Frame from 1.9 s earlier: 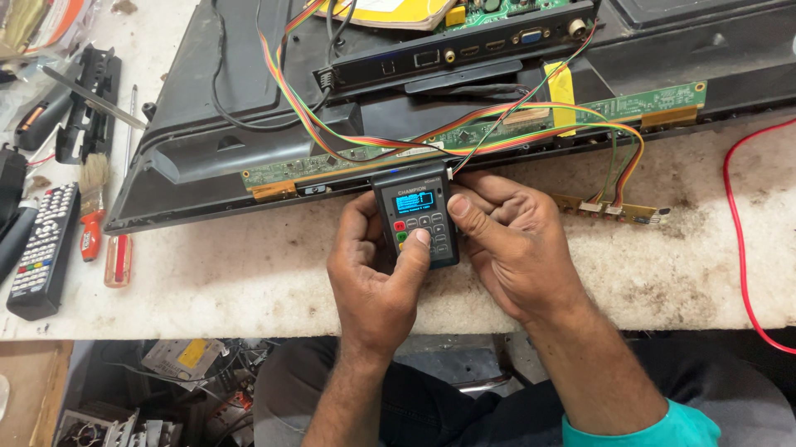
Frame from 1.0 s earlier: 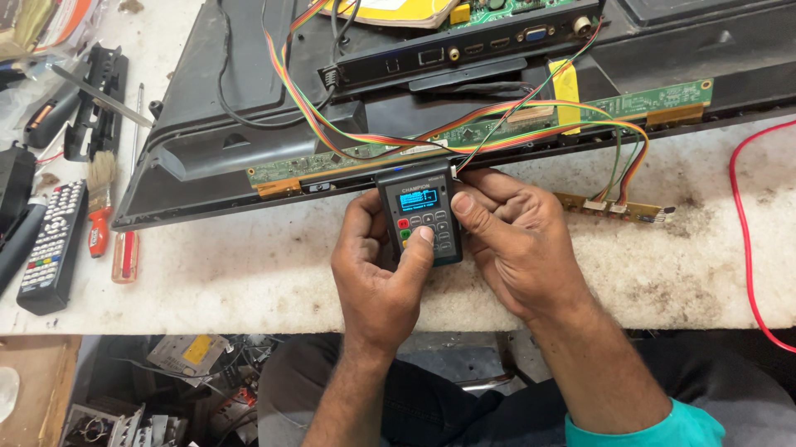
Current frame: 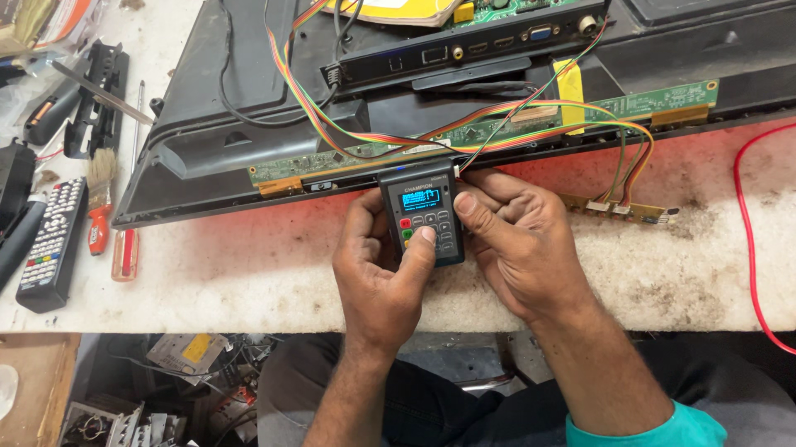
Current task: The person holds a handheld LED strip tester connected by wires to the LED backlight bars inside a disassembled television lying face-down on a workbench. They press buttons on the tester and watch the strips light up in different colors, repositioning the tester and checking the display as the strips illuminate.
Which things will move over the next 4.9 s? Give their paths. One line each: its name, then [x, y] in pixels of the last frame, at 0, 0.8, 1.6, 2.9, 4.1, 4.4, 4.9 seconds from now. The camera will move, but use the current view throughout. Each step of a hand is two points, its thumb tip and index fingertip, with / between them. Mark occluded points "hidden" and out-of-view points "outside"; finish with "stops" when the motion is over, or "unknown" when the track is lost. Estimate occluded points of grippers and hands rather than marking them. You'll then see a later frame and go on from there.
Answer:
left hand: [426, 232]/[405, 192] [426, 233]/[404, 192] [402, 237]/[401, 188] [401, 224]/[403, 187] stops

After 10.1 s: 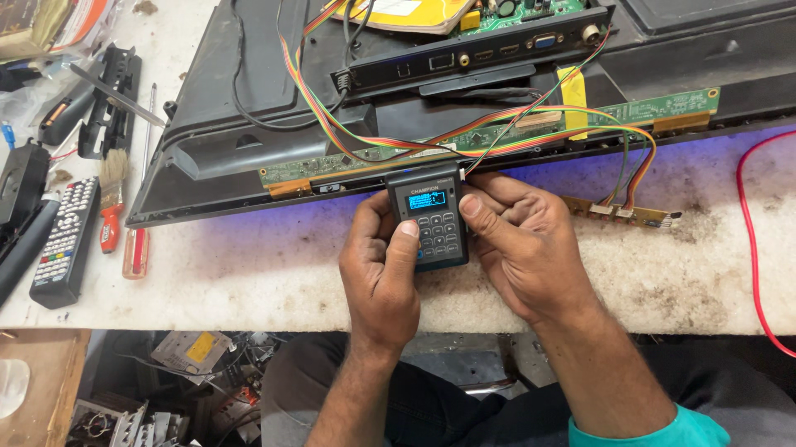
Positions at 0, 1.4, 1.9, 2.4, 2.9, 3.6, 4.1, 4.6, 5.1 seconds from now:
left hand: [407, 225]/[410, 192] [409, 229]/[409, 191] [410, 233]/[407, 191] [424, 230]/[409, 191] [426, 231]/[410, 191] [443, 229]/[410, 189] [433, 231]/[409, 191] [432, 232]/[409, 190] [427, 236]/[408, 191]

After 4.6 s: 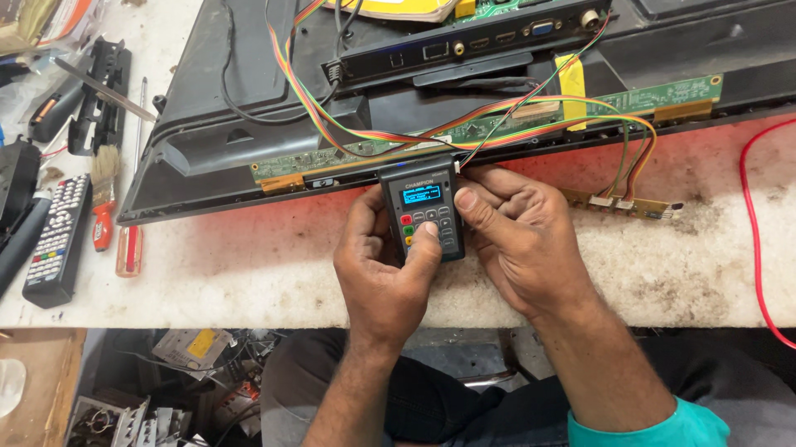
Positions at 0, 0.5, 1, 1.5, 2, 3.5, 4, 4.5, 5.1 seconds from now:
left hand: [429, 226]/[405, 184] [424, 230]/[405, 184] [404, 233]/[402, 182] [406, 230]/[403, 182] [422, 228]/[405, 184] stops

